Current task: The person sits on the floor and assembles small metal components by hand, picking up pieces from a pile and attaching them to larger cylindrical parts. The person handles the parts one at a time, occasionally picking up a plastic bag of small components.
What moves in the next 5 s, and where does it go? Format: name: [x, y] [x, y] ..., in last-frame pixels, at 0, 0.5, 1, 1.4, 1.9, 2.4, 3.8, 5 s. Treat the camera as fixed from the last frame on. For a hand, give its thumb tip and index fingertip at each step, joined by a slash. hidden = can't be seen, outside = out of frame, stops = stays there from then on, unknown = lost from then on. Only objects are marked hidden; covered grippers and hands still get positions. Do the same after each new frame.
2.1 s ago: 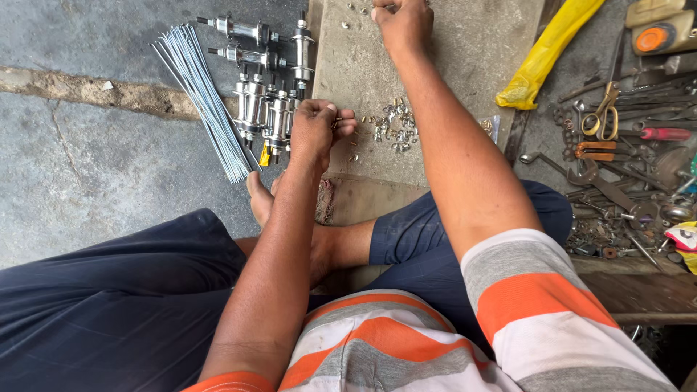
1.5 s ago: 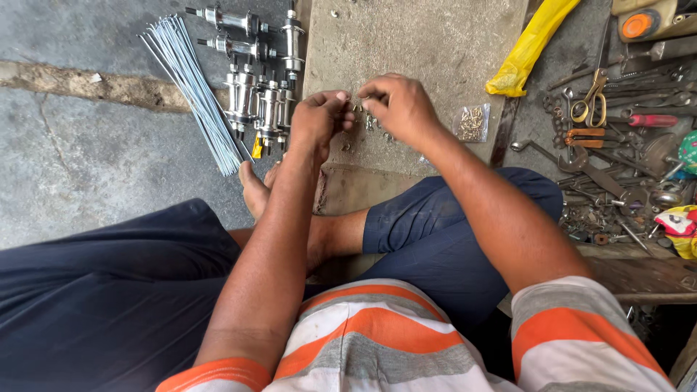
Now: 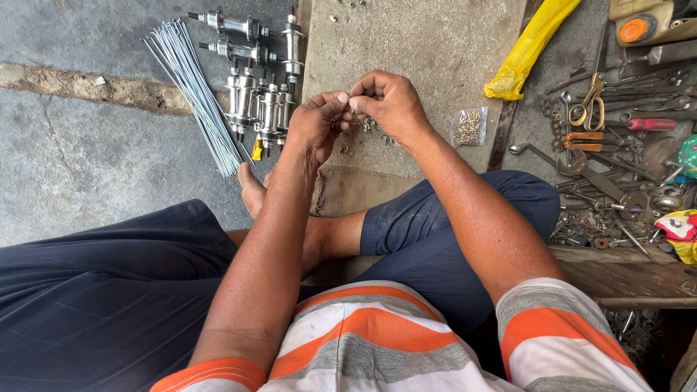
handful of small brass spoke nipples: [335, 120] [331, 115] [327, 113] [312, 107] [325, 109] [345, 123] [314, 105] [339, 119]
left hand: [342, 96]/[347, 96] [327, 93]/[340, 99] [324, 94]/[328, 94] [306, 84]/[311, 84] [321, 93]/[319, 88] [351, 103]/[350, 111] [310, 97]/[313, 83] [341, 98]/[343, 101]
right hand: [352, 102]/[353, 94] [351, 102]/[353, 97] [352, 23]/[355, 15] [357, 134]/[355, 127] [355, 145]/[357, 136] [358, 103]/[355, 97] [351, 136]/[352, 129] [385, 88]/[387, 86]

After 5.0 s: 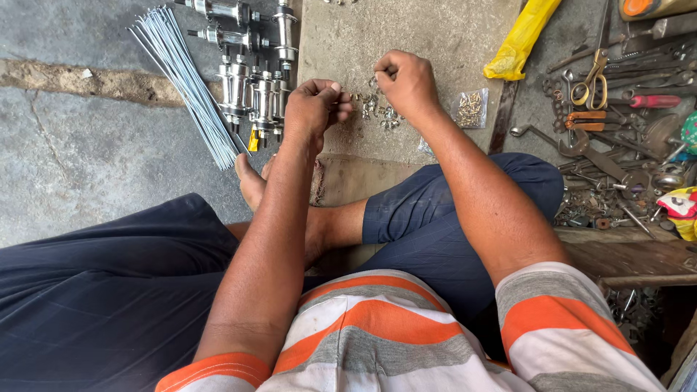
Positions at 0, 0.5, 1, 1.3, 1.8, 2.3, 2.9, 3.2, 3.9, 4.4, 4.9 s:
small silver washer: [376, 74] [343, 90] hidden hidden hidden hidden hidden hidden hidden hidden hidden
left hand: [334, 85]/[336, 88] [337, 84]/[339, 92] [333, 95]/[340, 88] [325, 85]/[334, 83] [326, 90]/[332, 85] [336, 92]/[337, 85] [332, 83]/[333, 84] [333, 82]/[335, 87] [329, 84]/[339, 89] [319, 87]/[326, 78] [331, 82]/[330, 87]
right hand: [379, 74]/[381, 72] [347, 89]/[345, 85] [365, 57]/[367, 53] outside [371, 89]/[368, 82] [354, 80]/[356, 76] [348, 82]/[348, 80] [345, 81]/[342, 78] [341, 89]/[345, 83] outside [374, 84]/[379, 76]

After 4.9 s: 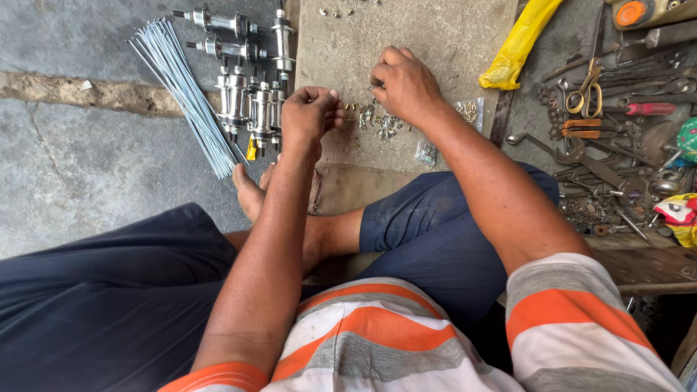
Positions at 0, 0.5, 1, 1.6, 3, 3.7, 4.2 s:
small silver washer: hidden [367, 89] [350, 104] hidden hidden hidden hidden
left hand: [333, 92]/[332, 97] [340, 99]/[340, 99] [346, 104]/[339, 95] [329, 100]/[335, 87] [336, 93]/[337, 98] [331, 107]/[339, 98] [329, 100]/[341, 95]
right hand: [376, 93]/[380, 86] [370, 90]/[374, 87] [352, 101]/[351, 95] [374, 45]/[374, 43] [349, 96]/[346, 91] [369, 45]/[369, 43] [386, 73]/[386, 67]

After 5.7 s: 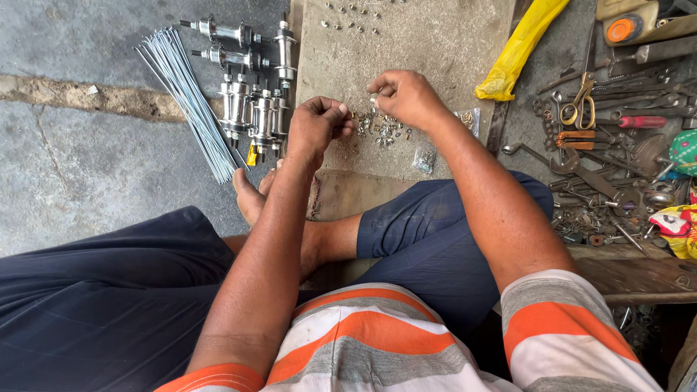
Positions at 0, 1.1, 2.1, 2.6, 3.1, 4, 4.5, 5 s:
small silver washer: [372, 99] [370, 97] [361, 113] [356, 113] [369, 99] [345, 103] [341, 104] hidden
left hand: [342, 105]/[343, 109] [350, 109]/[343, 112] [351, 113]/[350, 115] [351, 114]/[352, 108] [325, 96]/[328, 99] [339, 101]/[344, 103] [337, 100]/[344, 104] [324, 105]/[332, 100]
right hand: [378, 105]/[376, 97] [370, 96]/[369, 91] [364, 115]/[363, 109] [360, 111]/[358, 103] [374, 100]/[372, 94] [350, 105]/[350, 99] [344, 105]/[349, 102] [399, 26]/[401, 24]

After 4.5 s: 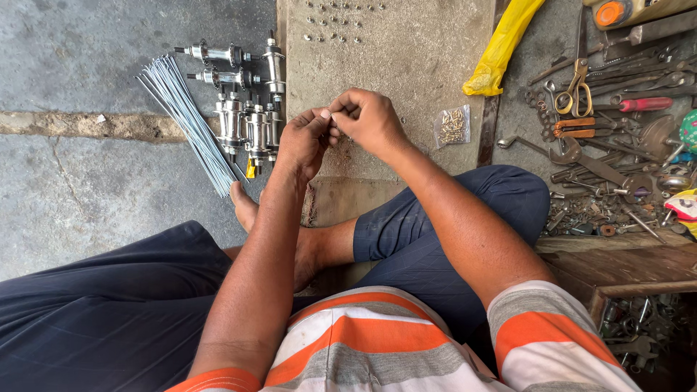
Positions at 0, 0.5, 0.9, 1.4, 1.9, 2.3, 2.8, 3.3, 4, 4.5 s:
handful of small brass spoke nipples: [325, 134] [319, 135] hidden hidden hidden [317, 127] [310, 125] [314, 126] stops
small silver washer: hidden hidden hidden [338, 104] [331, 116] [352, 73] [377, 22] hidden hidden hidden
left hand: [326, 111]/[334, 114] [314, 116]/[322, 111] [308, 105]/[312, 106] [327, 112]/[328, 111] [331, 117]/[328, 115] [311, 112]/[323, 104] [309, 103]/[310, 109] [309, 109]/[306, 108] [315, 106]/[317, 112] [316, 119]/[323, 109]
right hand: [332, 115]/[337, 112] [384, 33]/[385, 31] [358, 84]/[361, 80] [343, 104]/[346, 102] [335, 118]/[337, 113] [354, 87]/[356, 83] [376, 34]/[377, 22] [351, 106]/[351, 102] [324, 108]/[323, 105] [374, 48]/[377, 45]

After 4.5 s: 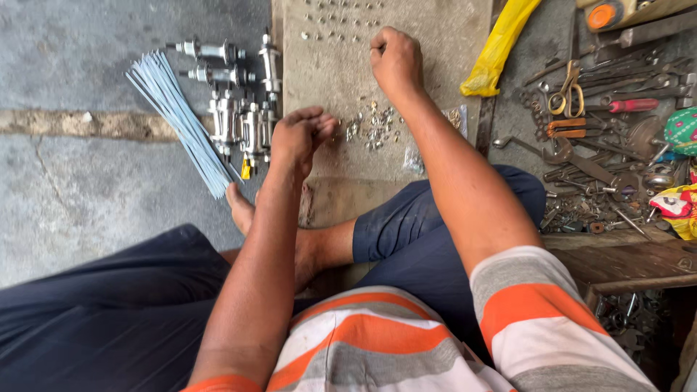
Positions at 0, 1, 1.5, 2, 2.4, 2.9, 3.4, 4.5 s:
handful of small brass spoke nipples: [315, 130] [320, 133] [321, 132] [319, 134] [318, 134] hidden hidden [328, 139]
small silver washer: hidden hidden hidden hidden [359, 106] [330, 115] [255, 218] [402, 22]
left hand: [314, 120]/[321, 110] [320, 113]/[325, 114] [317, 116]/[320, 113] [326, 110]/[326, 117] [325, 110]/[323, 117] [323, 113]/[325, 120] [248, 221]/[256, 223] [328, 115]/[328, 116]
right hand: [372, 49]/[375, 45] [365, 107]/[368, 102] [369, 111]/[371, 106] [379, 94]/[377, 90] [362, 111]/[363, 105] [339, 115]/[342, 111] [258, 219]/[258, 216] [404, 29]/[410, 20]

